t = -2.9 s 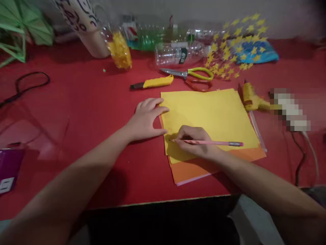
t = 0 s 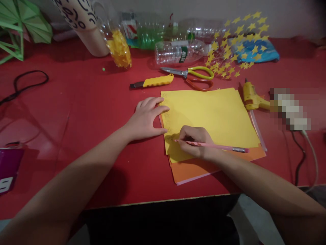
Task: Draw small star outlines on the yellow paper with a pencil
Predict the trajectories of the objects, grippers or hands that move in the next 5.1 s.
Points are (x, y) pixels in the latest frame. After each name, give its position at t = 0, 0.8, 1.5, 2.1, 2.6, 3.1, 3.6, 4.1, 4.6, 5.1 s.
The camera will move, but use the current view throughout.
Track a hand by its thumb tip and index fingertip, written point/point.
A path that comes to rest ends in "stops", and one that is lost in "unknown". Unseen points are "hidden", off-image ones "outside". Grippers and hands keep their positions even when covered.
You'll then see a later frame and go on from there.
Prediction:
pink pencil: (211, 146) (207, 147) (198, 129) (197, 130) (190, 126) (192, 124) (195, 123) (199, 124) (196, 126) (187, 131)
yellow paper sheet with star outlines: (209, 122) (209, 122) (209, 122) (211, 125) (209, 130) (210, 130) (210, 131) (184, 141) (180, 117) (183, 114)
stack of yellow, orange and pink paper: (212, 137) (212, 137) (212, 137) (212, 137) (211, 139) (214, 141) (214, 142) (183, 147) (182, 122) (183, 121)
left hand: (166, 131)/(168, 112) (167, 131)/(169, 112) (168, 135)/(169, 116) (169, 113)/(167, 97) (167, 122)/(163, 108) (174, 116)/(171, 108) (174, 114)/(169, 110) (138, 121)/(140, 115) (138, 105)/(140, 98) (137, 103)/(138, 86)
right hand: (180, 142)/(184, 145) (178, 144)/(182, 147) (181, 122)/(177, 120) (186, 121)/(182, 122) (188, 119)/(182, 118) (188, 117)/(183, 117) (192, 117)/(185, 116) (193, 118)/(184, 114) (189, 117)/(181, 115) (172, 134)/(169, 119)

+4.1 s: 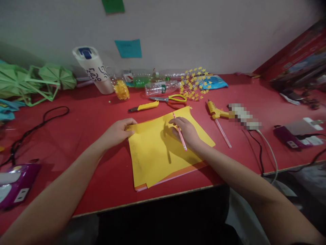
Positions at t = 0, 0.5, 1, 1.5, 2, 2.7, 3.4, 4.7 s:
pink pencil: (180, 132) (178, 134) (172, 138) (179, 145) (175, 164) (163, 170) (177, 136) (178, 141)
yellow paper sheet with star outlines: (169, 144) (165, 128) (167, 126) (171, 121) (171, 121) (169, 127) (169, 122) (169, 122)
stack of yellow, orange and pink paper: (168, 148) (166, 131) stops
left hand: (134, 133)/(136, 129) (135, 123)/(136, 118) (134, 122)/(135, 110) (149, 141)/(151, 124) (150, 141)/(151, 126) (153, 139)/(152, 125) (155, 145)/(154, 127) (152, 143)/(156, 130)
right hand: (174, 128)/(168, 126) (172, 128)/(166, 127) (161, 142)/(158, 131) (166, 145)/(163, 138) (166, 154)/(166, 155) (154, 159)/(152, 160) (157, 142)/(158, 142) (156, 145)/(160, 145)

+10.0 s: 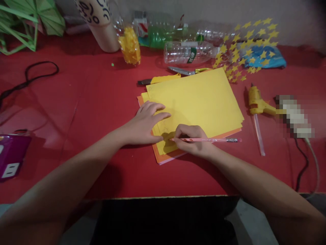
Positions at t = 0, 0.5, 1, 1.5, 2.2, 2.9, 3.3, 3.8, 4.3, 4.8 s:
pink pencil: (206, 140) (203, 142) (202, 144) (205, 143) (208, 143) (208, 147) (205, 149) (205, 149) (203, 130) (196, 133)
yellow paper sheet with star outlines: (195, 108) (195, 108) (195, 108) (195, 108) (195, 108) (195, 108) (195, 108) (195, 108) (198, 110) (201, 117)
left hand: (163, 137)/(169, 118) (164, 137)/(169, 119) (163, 136)/(169, 119) (162, 137)/(169, 119) (161, 137)/(169, 119) (163, 137)/(169, 119) (161, 137)/(169, 119) (160, 137)/(169, 118) (161, 137)/(169, 117) (150, 108)/(153, 101)
right hand: (175, 140)/(179, 142) (172, 140)/(175, 142) (171, 140)/(174, 143) (174, 139)/(178, 141) (177, 138)/(183, 141) (176, 140)/(179, 144) (175, 142)/(178, 147) (175, 142)/(177, 148) (186, 116)/(179, 115) (179, 123)/(178, 118)

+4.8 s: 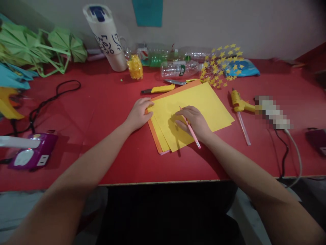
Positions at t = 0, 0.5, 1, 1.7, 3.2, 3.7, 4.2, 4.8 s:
pink pencil: (190, 128) (185, 127) (184, 94) (183, 101) (187, 97) (188, 101) stops
yellow paper sheet with star outlines: (192, 114) (193, 119) (192, 120) (192, 117) (196, 121) (195, 118) stops
left hand: (151, 111)/(154, 105) (153, 111)/(155, 104) (152, 110)/(154, 105) (153, 111)/(156, 107) (157, 106)/(161, 98) (154, 105)/(160, 106) (153, 105)/(160, 107) (159, 109)/(161, 106)
right hand: (175, 121)/(174, 117) (174, 125)/(172, 117) (166, 101)/(166, 99) (165, 104)/(168, 105) (168, 101)/(172, 101) (170, 104)/(173, 104) stops

